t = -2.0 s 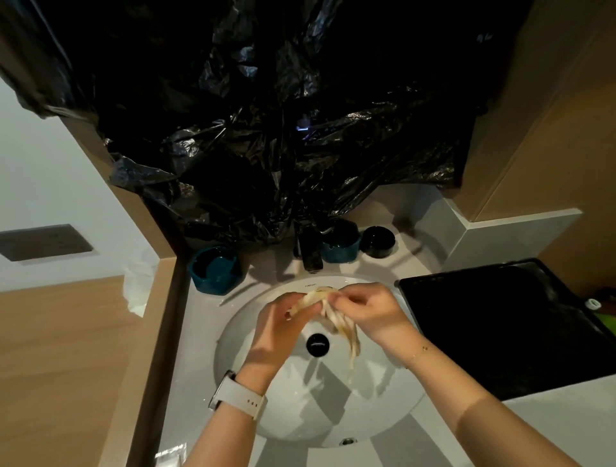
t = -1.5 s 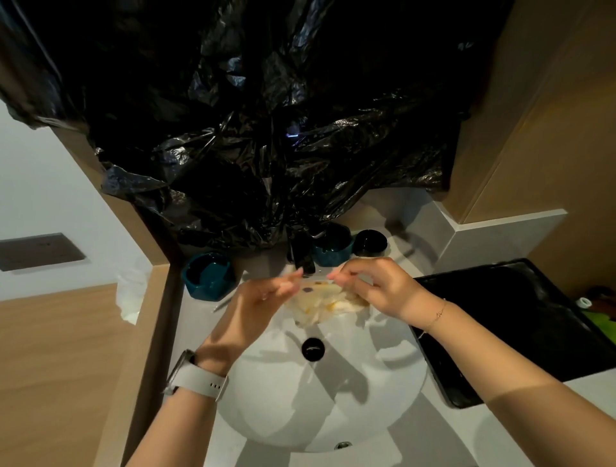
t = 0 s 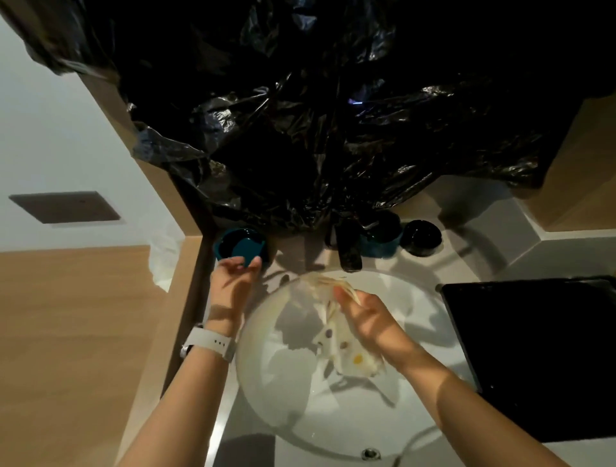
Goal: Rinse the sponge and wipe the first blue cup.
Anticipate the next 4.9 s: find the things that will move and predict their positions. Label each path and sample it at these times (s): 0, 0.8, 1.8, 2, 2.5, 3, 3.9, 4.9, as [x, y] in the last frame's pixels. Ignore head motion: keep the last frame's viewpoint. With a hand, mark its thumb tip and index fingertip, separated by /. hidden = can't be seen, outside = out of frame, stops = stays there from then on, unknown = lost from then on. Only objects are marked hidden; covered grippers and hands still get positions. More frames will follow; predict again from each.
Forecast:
cream cleaning cloth with colored dots: [342, 337] [358, 346] [400, 387] [401, 378] [353, 337] [361, 342] [348, 359] [363, 366]
teal hexagonal ceramic cup: [240, 248] [261, 268] [317, 302] [314, 315] [327, 343] [335, 338] [332, 337] [354, 338]
left hand: [258, 260]/[246, 261] [258, 280]/[254, 277] [310, 324]/[317, 270] [317, 316]/[311, 289] [345, 316]/[334, 334] [328, 302]/[347, 323] [330, 313]/[343, 312] [349, 321]/[360, 317]
right hand: [333, 285]/[330, 309] [348, 320]/[378, 339] [401, 340]/[398, 348] [408, 341]/[400, 336] [347, 381]/[356, 365] [340, 345]/[335, 341] [336, 323]/[324, 333] [356, 329]/[337, 336]

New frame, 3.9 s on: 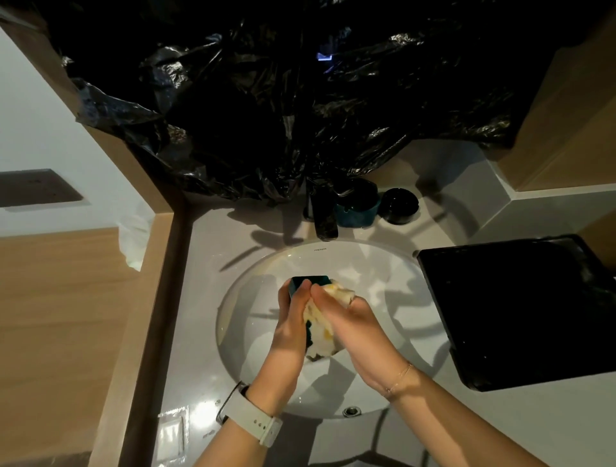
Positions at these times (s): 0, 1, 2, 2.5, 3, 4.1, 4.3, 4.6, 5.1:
cream cleaning cloth with colored dots: [323, 323] [338, 328] [338, 344] [337, 349] [353, 348] [343, 348] [360, 340] [340, 346] [342, 335]
teal hexagonal ceramic cup: [308, 303] [330, 303] [330, 309] [341, 314] [345, 309] [337, 313] [340, 313] [341, 313] [337, 298]
left hand: [305, 280]/[319, 280] [322, 285]/[337, 284] [303, 279]/[355, 305] [324, 297]/[364, 319] [342, 301]/[339, 277] [321, 285]/[359, 311] [353, 314]/[344, 276] [332, 290]/[364, 312] [307, 276]/[334, 273]
right hand: [311, 289]/[299, 300] [330, 294]/[313, 302] [305, 342]/[311, 336] [312, 337]/[315, 328] [346, 310]/[327, 317] [308, 344]/[316, 329] [352, 292]/[327, 299] [320, 330]/[318, 325] [318, 315]/[314, 314]

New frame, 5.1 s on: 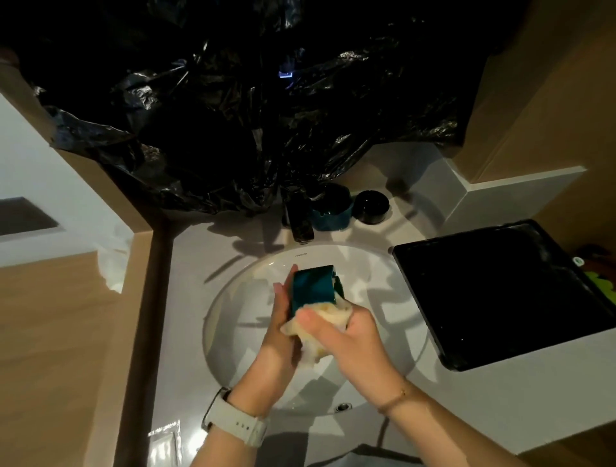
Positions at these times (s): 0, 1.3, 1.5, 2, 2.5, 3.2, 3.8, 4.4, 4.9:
cream cleaning cloth with colored dots: [321, 325] [321, 327] [311, 316] [330, 314] [298, 314] [314, 319] [309, 306] [293, 308] [292, 317]
teal hexagonal ceramic cup: [315, 293] [314, 305] [314, 302] [291, 317] [292, 324] [304, 324] [295, 318] [288, 327] [289, 329]
left hand: [285, 275]/[313, 272] [307, 273]/[321, 285] [284, 287]/[328, 293] [272, 288]/[316, 300] [275, 285]/[323, 292] [284, 284]/[320, 300] [273, 282]/[311, 291] [267, 293]/[303, 301] [263, 299]/[298, 306]
right hand: [297, 308]/[294, 310] [314, 287]/[304, 303] [289, 302]/[292, 327] [313, 288]/[328, 290] [297, 320]/[286, 325] [320, 310]/[300, 313] [323, 305]/[302, 307] [306, 318]/[303, 324] [304, 330]/[278, 329]

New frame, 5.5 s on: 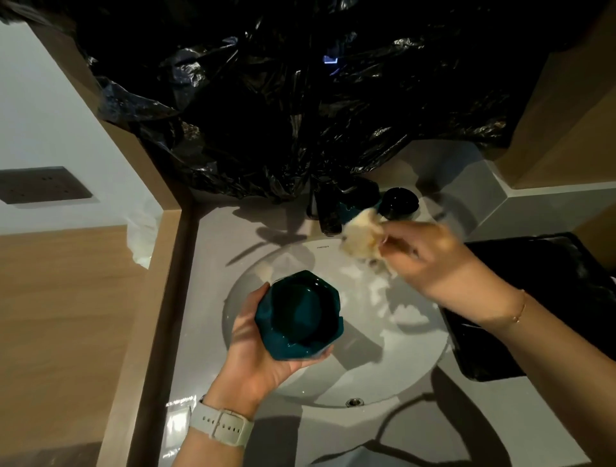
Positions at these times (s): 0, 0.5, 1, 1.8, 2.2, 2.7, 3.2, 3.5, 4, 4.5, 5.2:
cream cleaning cloth with colored dots: [364, 240] [340, 297] [334, 315] [327, 313] [337, 326] [331, 312] [337, 319] [346, 317] [336, 332] [362, 301] [391, 279]
teal hexagonal ceramic cup: [299, 316] [318, 330] [305, 322] [318, 330] [324, 334] [319, 318] [327, 311] [321, 292] [322, 297] [342, 295] [342, 311]
left hand: [279, 283]/[313, 290] [297, 294]/[337, 307] [295, 286]/[328, 297] [302, 288]/[336, 306] [308, 292]/[340, 311] [302, 281]/[332, 285] [329, 283]/[318, 277] [326, 273]/[314, 265] [315, 282]/[300, 275] [346, 334]/[356, 300] [340, 305]/[334, 316]
right hand: [375, 239]/[358, 239] [318, 314]/[344, 273] [319, 319]/[329, 265] [319, 296]/[337, 287] [316, 300]/[344, 300] [316, 282]/[344, 291] [344, 288]/[351, 297] [339, 284]/[340, 307] [338, 307]/[326, 318] [367, 286]/[367, 290] [394, 253]/[384, 258]

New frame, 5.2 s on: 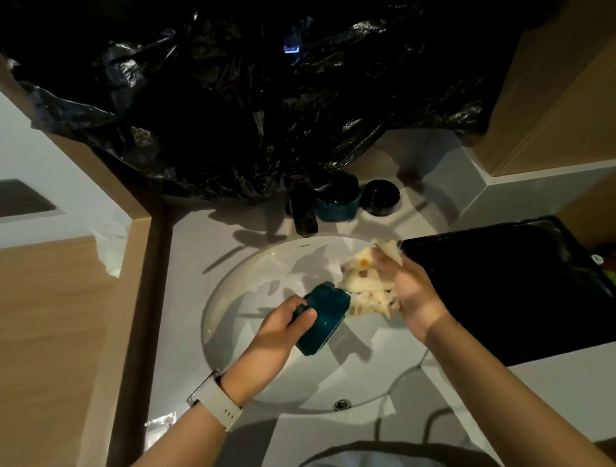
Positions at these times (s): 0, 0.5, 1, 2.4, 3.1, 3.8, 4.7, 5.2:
cream cleaning cloth with colored dots: [371, 279] [314, 288] [299, 295] [303, 317] [324, 339] [343, 307] [354, 336] [351, 303]
teal hexagonal ceramic cup: [321, 317] [312, 323] [293, 312] [293, 328] [293, 320] [295, 313] [301, 319] [324, 330]
left hand: [318, 310]/[313, 322] [293, 282]/[323, 291] [268, 281]/[301, 291] [281, 307]/[308, 305] [264, 298]/[288, 294] [280, 291]/[298, 294] [275, 286]/[300, 292] [310, 307]/[325, 297]
right hand: [373, 252]/[363, 257] [320, 308]/[306, 288] [308, 326]/[291, 311] [298, 337]/[287, 306] [324, 310]/[304, 311] [351, 296]/[344, 273] [340, 351]/[333, 332] [346, 306]/[333, 283]

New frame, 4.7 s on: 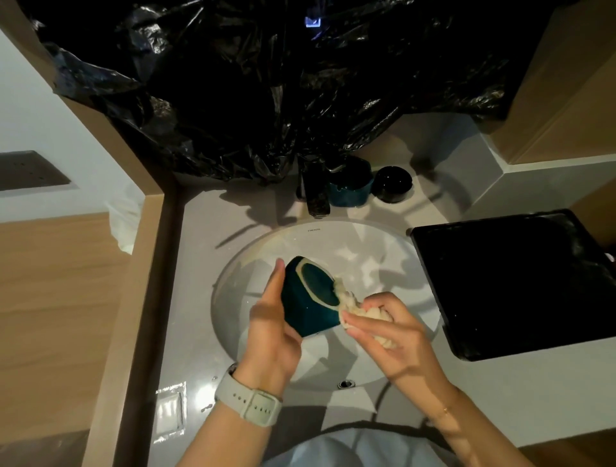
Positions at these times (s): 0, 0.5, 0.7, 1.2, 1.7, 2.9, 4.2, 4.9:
cream cleaning cloth with colored dots: [364, 315] [363, 281] [344, 306] [355, 315] [361, 313] [367, 242] [345, 243] [348, 267]
teal hexagonal ceramic cup: [312, 297] [335, 306] [317, 299] [308, 292] [319, 301] [340, 293] [329, 291] [303, 266]
left hand: [287, 263]/[311, 271] [322, 283]/[337, 275] [309, 277]/[329, 272] [299, 270]/[313, 265] [305, 281]/[326, 274] [333, 272]/[345, 271] [315, 251]/[329, 256] [285, 243]/[291, 244]
right hand: [350, 328]/[343, 310] [357, 285]/[346, 261] [335, 325]/[326, 306] [346, 320]/[333, 307] [348, 313]/[336, 310] [366, 244]/[356, 231] [361, 235]/[338, 222] [335, 272]/[333, 250]

